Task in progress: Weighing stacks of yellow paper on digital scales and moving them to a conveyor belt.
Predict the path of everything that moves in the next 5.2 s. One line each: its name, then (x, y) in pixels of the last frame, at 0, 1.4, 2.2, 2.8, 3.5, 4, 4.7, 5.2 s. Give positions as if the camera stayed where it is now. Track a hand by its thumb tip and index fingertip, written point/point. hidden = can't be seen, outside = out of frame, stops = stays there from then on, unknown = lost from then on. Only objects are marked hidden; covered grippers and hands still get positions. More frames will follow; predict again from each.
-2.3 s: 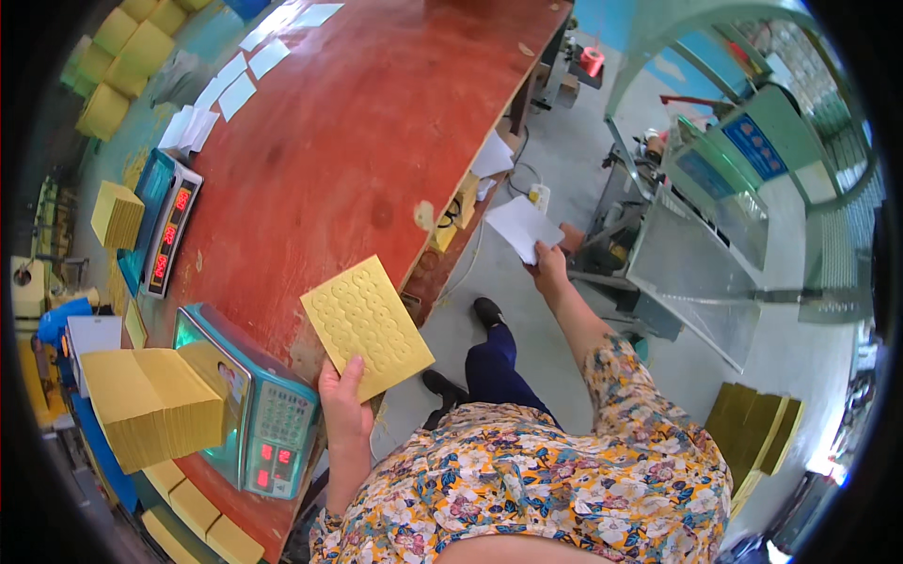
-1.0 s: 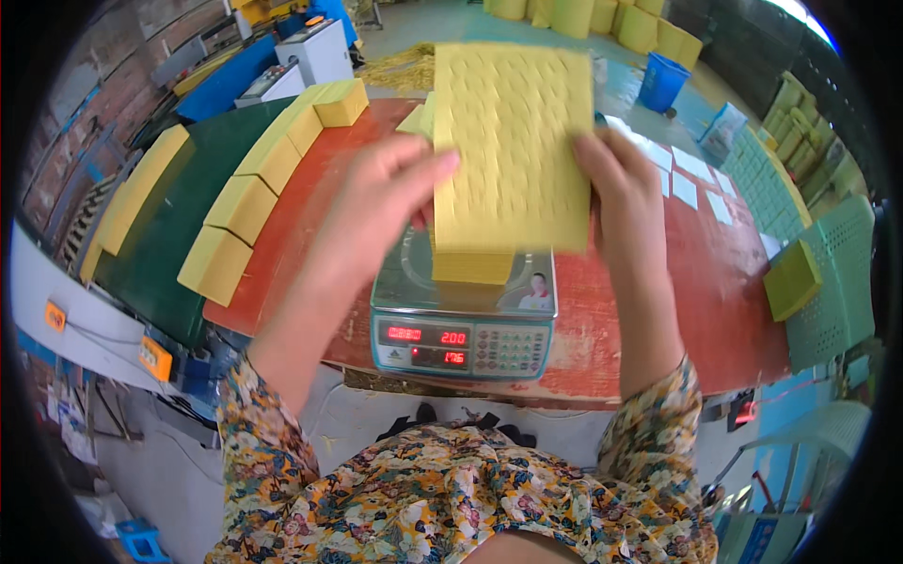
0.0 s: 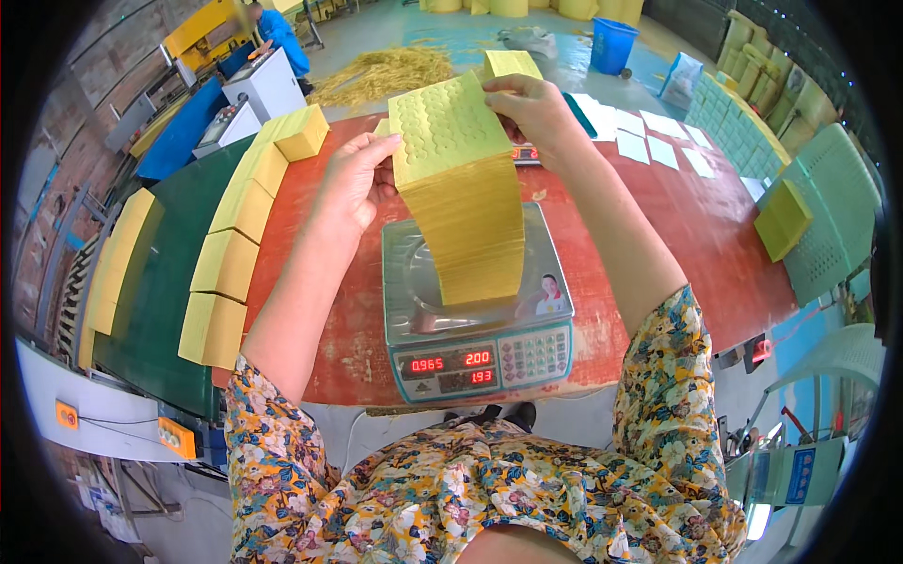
tall stack of yellow paper: (466, 223) (466, 223) (466, 223) (465, 202) (504, 245) (596, 261) (757, 237) (773, 236)
left hand: (396, 135)/(389, 148) (360, 175)/(371, 183) (347, 237)/(358, 238) (413, 133)/(430, 145) (440, 202)/(454, 214) (529, 202)/(532, 204) (765, 214)/(743, 208) (767, 250)/(781, 213)
right hand: (487, 100)/(483, 92) (562, 181)/(554, 168) (555, 246)/(545, 237) (493, 169)/(473, 171) (570, 325)/(562, 317) (605, 331)/(583, 327) (758, 272)/(746, 274) (731, 291)/(737, 283)

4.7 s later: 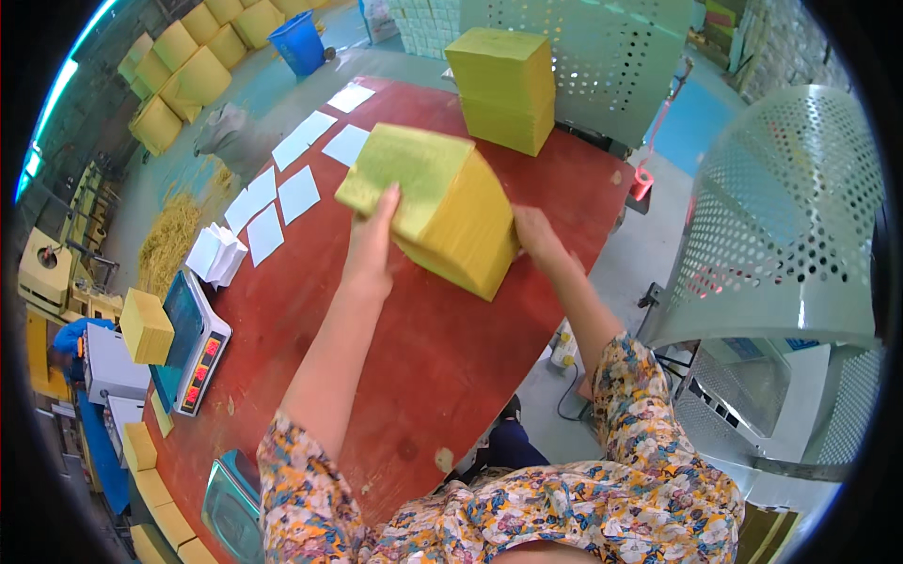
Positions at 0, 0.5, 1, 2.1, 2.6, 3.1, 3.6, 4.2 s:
tall stack of yellow paper: (435, 204) (446, 190) (470, 129) (462, 131) stops
left hand: (393, 186)/(384, 187) (448, 229)/(423, 144) (454, 153)/(480, 94) (497, 274)/(494, 224) outside outside outside (177, 510)/(159, 500)
right hand: (506, 208)/(493, 224) (468, 298)/(468, 280) (468, 225)/(473, 200) (492, 208)/(472, 211) outside outside outside (125, 441)/(116, 429)

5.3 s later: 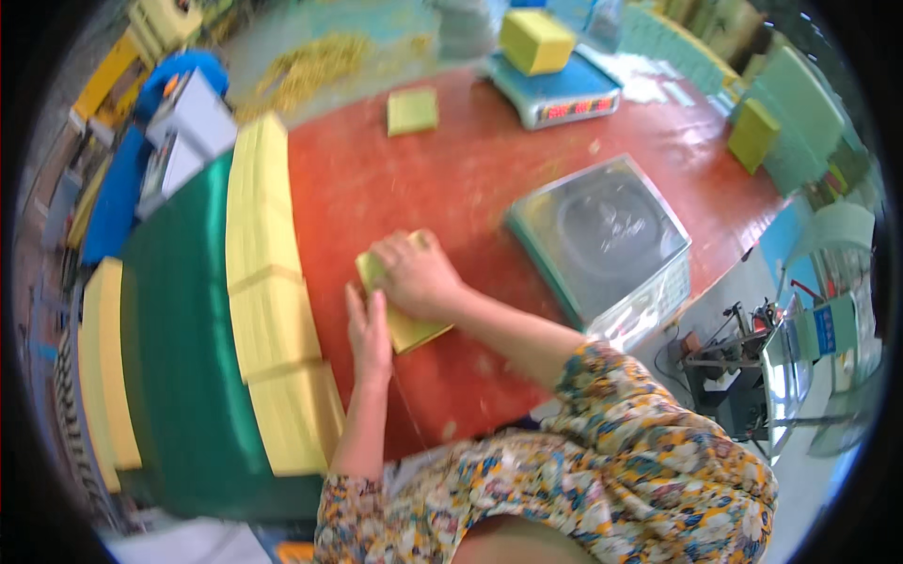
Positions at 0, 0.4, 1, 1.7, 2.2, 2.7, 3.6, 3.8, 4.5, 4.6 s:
stack of yellow paper: (405, 293) (451, 352) (462, 395) (485, 388) (500, 400) (482, 418) (509, 418) (535, 419) (642, 286) (673, 241)
left hand: (376, 293)/(354, 283) (424, 374)/(425, 355) (438, 417)/(431, 395) (472, 422)/(468, 402) (473, 438)/(474, 413) (455, 461)/(461, 433) (473, 471)/(478, 429) (501, 460)/(496, 419) (636, 309)/(605, 278) (646, 264)/(614, 225)
right hand: (380, 284)/(380, 250) (495, 353)/(491, 317) (540, 419)/(518, 408) (543, 395)/(539, 405) (552, 390)/(549, 380) (572, 402)/(567, 392) (587, 386)/(582, 378) (582, 377)/(585, 381) (664, 288)/(639, 271) (698, 248)/(678, 226)

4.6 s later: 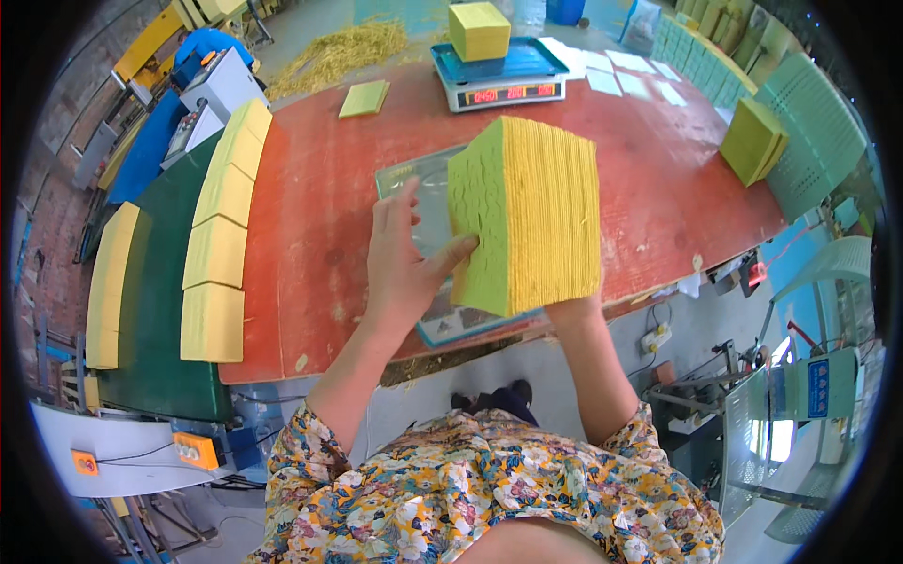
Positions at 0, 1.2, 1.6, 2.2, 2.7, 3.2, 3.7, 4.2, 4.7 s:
stack of yellow paper: (523, 216) (443, 181) stops
stack of yellow paper: (480, 31) (480, 31) (473, 29) (484, 25) (585, 67) (643, 205) (632, 221) (641, 208) (636, 229)
left hand: (459, 233)/(420, 188) (442, 22)/(413, 22) (446, 19)/(426, 37) (465, 17)/(460, 28) (599, 61)/(584, 66) (621, 216)/(588, 186) (595, 217)/(594, 215) (607, 221)/(601, 212) (589, 229)/(604, 222)
right hand: (581, 233)/(558, 205) (526, 71)/(519, 68) (493, 35)/(490, 47) (489, 25)/(483, 37) (616, 58)/(596, 62) (664, 179)/(654, 185) (663, 210)/(646, 208) (659, 219)/(656, 198) (665, 208)/(643, 204)

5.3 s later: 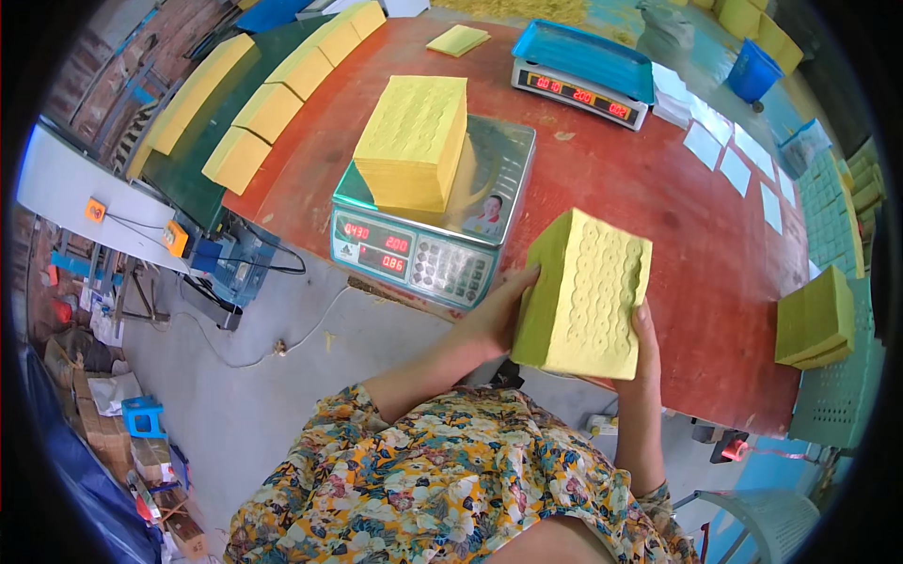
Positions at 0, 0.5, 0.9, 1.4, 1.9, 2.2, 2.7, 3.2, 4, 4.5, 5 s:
stack of yellow paper: (412, 142) (412, 142) (412, 142) (412, 142) (412, 142) (412, 142) (417, 162) stops
stack of yellow paper: (583, 295) (435, 82) (417, 77) (427, 81) (429, 84) (424, 83) (405, 70) (412, 73) stops
left hand: (535, 265)/(564, 269) (368, 64)/(399, 74) (381, 70)/(400, 82) (390, 68)/(412, 78) (400, 100)/(420, 104) (397, 102)/(417, 100) (389, 87)/(411, 89) (292, 178)/(317, 176) (306, 222)/(319, 226) (300, 195)/(313, 197) (301, 179)/(312, 180)
right hand: (641, 308)/(623, 277) (518, 33)/(492, 42) (475, 36)/(465, 56) (485, 43)/(485, 62) (485, 46)/(471, 71) (507, 82)/(497, 86) (481, 86)/(481, 82) (506, 242)/(486, 223) (486, 290)/(465, 279) (490, 285)/(464, 276) (526, 279)/(515, 282)

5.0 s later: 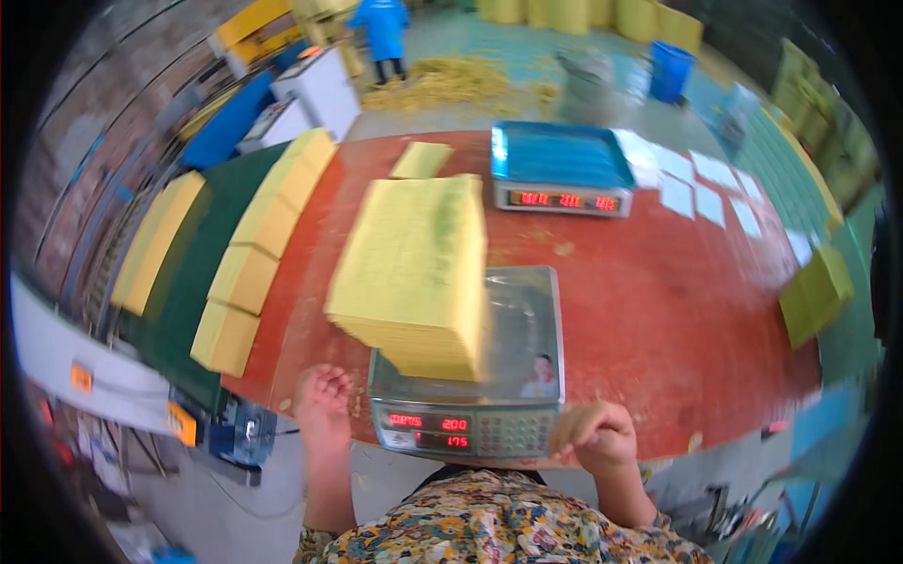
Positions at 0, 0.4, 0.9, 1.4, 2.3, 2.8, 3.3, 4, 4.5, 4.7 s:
thin bundle of yellow paper: (420, 159) (420, 159) (420, 159) (416, 158) (309, 383) (294, 373) (301, 367) (281, 373) (274, 371) (273, 372)
left hand: (307, 374)/(318, 372) (263, 360)/(274, 360) (379, 222)/(378, 222) (418, 180)/(420, 180) (290, 399)/(277, 374) (293, 370)/(300, 354) (300, 365)/(308, 354) (286, 366)/(300, 361) (254, 391)/(279, 370) (257, 390)/(280, 371)
right hand: (591, 439)/(582, 445) (404, 457)/(391, 452) (346, 426)/(339, 410) (350, 434)/(352, 417) (342, 403)/(338, 382) (336, 390)/(323, 362) (342, 390)/(336, 366) (301, 384)/(313, 364) (319, 384)/(315, 366) (316, 386)/(310, 368)

